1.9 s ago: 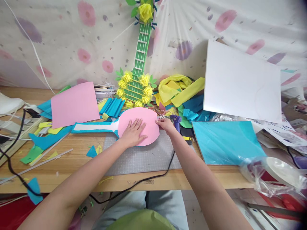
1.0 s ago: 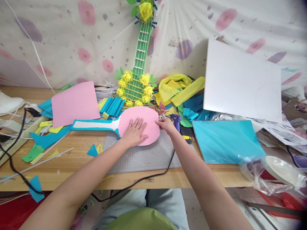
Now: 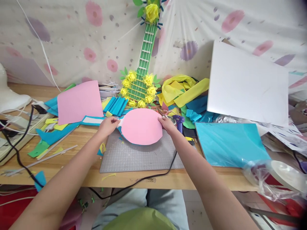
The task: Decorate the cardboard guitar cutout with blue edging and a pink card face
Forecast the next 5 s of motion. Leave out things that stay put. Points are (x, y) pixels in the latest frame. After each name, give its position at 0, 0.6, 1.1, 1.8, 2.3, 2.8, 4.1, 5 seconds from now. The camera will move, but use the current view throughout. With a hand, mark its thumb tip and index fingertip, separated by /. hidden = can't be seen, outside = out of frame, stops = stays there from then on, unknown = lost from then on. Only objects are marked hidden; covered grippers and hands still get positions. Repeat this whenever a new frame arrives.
guitar cutout with pink face and blue edging: (137, 126) (137, 126) (135, 129) (134, 127) (139, 128) (141, 130) stops
left hand: (120, 120)/(118, 124) (121, 126)/(118, 127) (108, 118)/(107, 123) (121, 119)/(119, 117) (129, 120)/(125, 116) (129, 117)/(124, 113) (127, 119)/(124, 119) (127, 118)/(124, 119)
right hand: (158, 118)/(158, 122) (157, 120)/(157, 122) (155, 129)/(157, 129) (151, 122)/(149, 118) (150, 120)/(153, 119) unknown

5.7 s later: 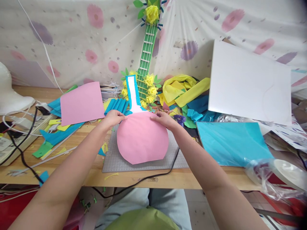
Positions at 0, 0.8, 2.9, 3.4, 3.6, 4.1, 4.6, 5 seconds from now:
guitar cutout with pink face and blue edging: (141, 132) (140, 133) (131, 129) (126, 126) (126, 128) (136, 136) (133, 135) (132, 125)
left hand: (131, 118)/(125, 120) (127, 119)/(123, 122) (119, 111)/(118, 118) unknown
right hand: (150, 118)/(155, 119) (149, 118)/(154, 120) (149, 114)/(147, 121) (145, 118)/(143, 120) (147, 119)/(144, 122) (153, 124)/(151, 127) unknown

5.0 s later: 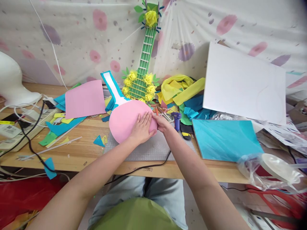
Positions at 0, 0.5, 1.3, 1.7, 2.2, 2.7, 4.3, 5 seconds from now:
guitar cutout with pink face and blue edging: (130, 119) (130, 116) (138, 115) (138, 113) (131, 115) (125, 112) (122, 113) (121, 108)
left hand: (155, 129)/(151, 115) (151, 125)/(149, 115) (127, 118)/(124, 110) (110, 110)/(112, 103) (115, 111)/(115, 112) (110, 110)/(110, 112) (106, 106)/(109, 104) (115, 113)/(112, 111)
right hand: (150, 113)/(149, 114) (149, 113)/(147, 115) (155, 113)/(151, 116) (157, 109)/(153, 114) (154, 107)/(148, 112) (150, 105)/(145, 113) (145, 112)/(144, 116) (140, 115)/(141, 113)

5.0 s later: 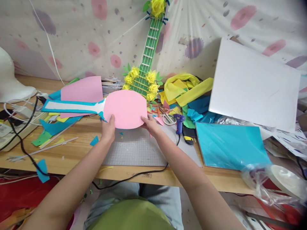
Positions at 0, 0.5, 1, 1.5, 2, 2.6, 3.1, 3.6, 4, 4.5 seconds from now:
guitar cutout with pink face and blue edging: (120, 109) (128, 116) (119, 121) (115, 126) stops
white-handled scissors: (167, 118) (167, 118) (167, 118) (167, 118) (167, 118) (167, 118) (167, 118) (157, 110) (157, 113) (164, 110)
left hand: (114, 114)/(111, 111) (118, 108)/(114, 109) (120, 102)/(113, 105) (123, 107)/(121, 105) (128, 112)/(124, 109) (141, 113)/(142, 109) (162, 123)/(162, 123) (156, 118)/(157, 117) (158, 123)/(159, 125) (140, 115)/(143, 105)
right hand: (141, 116)/(142, 113) (148, 121)/(149, 118) (158, 116)/(159, 117) (167, 118)/(170, 111) (163, 119)/(165, 116) (174, 123)/(177, 130) (176, 121)/(181, 122) (179, 117)/(185, 114) (160, 120)/(159, 118) (156, 117)/(162, 115)

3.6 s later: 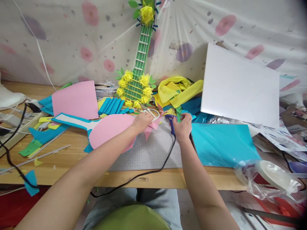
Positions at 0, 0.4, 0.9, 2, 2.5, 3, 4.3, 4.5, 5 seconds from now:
white-handled scissors: (150, 113) (150, 116) (156, 113) (141, 129) (139, 127) (139, 126) (142, 125) (143, 124) (145, 124)
left hand: (150, 120)/(152, 119) (153, 126)/(154, 127) (134, 119)/(137, 108) (111, 114)/(103, 109) (111, 115)/(102, 110) (111, 114)/(103, 110) (117, 114)/(109, 108) (118, 114)/(110, 107) (121, 113)/(113, 106)
right hand: (173, 118)/(179, 115) (155, 122)/(154, 121) (151, 120)/(156, 117) (139, 137)/(146, 130) (138, 135)/(145, 130) (139, 133)/(146, 130) (142, 130)/(148, 128) stops

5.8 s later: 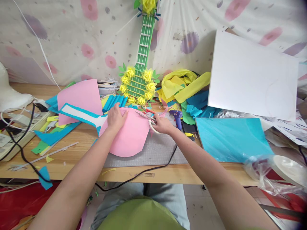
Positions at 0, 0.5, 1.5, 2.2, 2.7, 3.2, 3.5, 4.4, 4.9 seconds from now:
guitar cutout with pink face and blue edging: (121, 130) (122, 130) (125, 130) (126, 130) (127, 130) (127, 131) (128, 131) stops
left hand: (127, 111)/(120, 104) (128, 111)/(121, 103) (132, 111)/(126, 102) (135, 111)/(129, 102) (136, 111)/(130, 102) (137, 112)/(131, 102) (138, 112)/(132, 102) (140, 113)/(134, 103) (142, 114)/(136, 103)
right hand: (150, 124)/(153, 119) (151, 123)/(155, 119) (152, 121)/(155, 120) (152, 121)/(155, 117) (152, 120)/(155, 118) (153, 119)/(157, 118) stops

